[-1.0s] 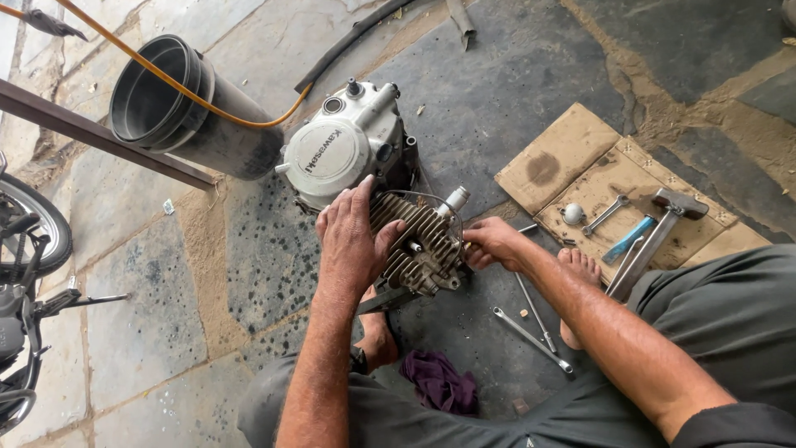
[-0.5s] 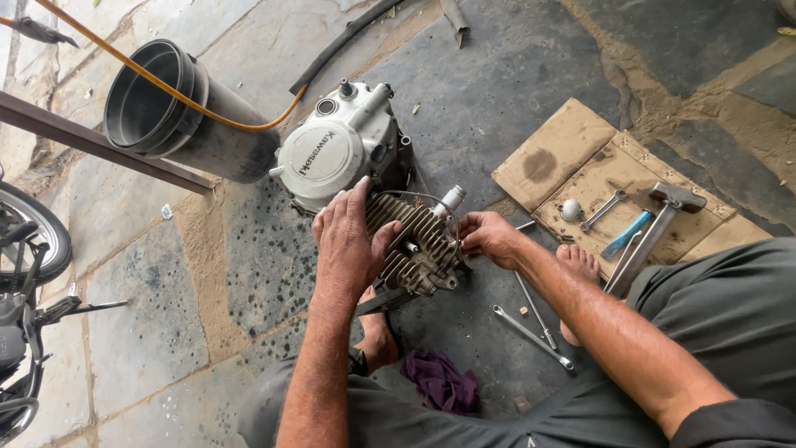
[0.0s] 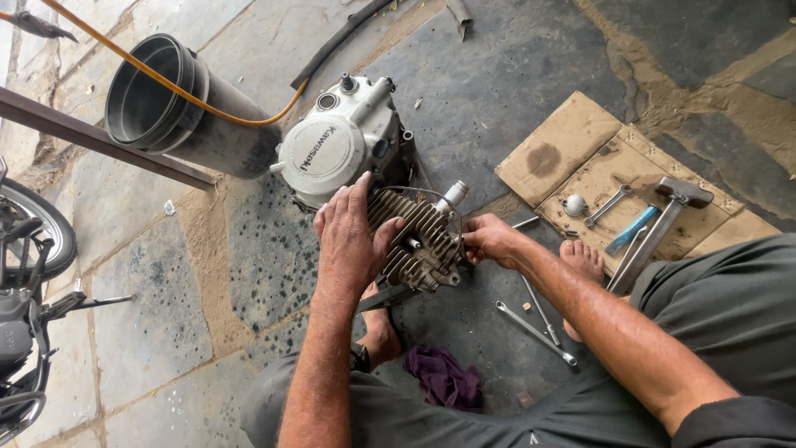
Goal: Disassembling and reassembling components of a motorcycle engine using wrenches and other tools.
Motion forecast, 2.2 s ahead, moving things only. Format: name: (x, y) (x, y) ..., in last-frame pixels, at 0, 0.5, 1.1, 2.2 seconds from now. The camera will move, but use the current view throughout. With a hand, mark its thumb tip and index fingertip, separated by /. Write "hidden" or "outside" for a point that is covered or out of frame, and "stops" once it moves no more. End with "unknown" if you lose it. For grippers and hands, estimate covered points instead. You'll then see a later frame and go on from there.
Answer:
left hand: (402, 223)/(363, 177) (410, 231)/(379, 184) stops

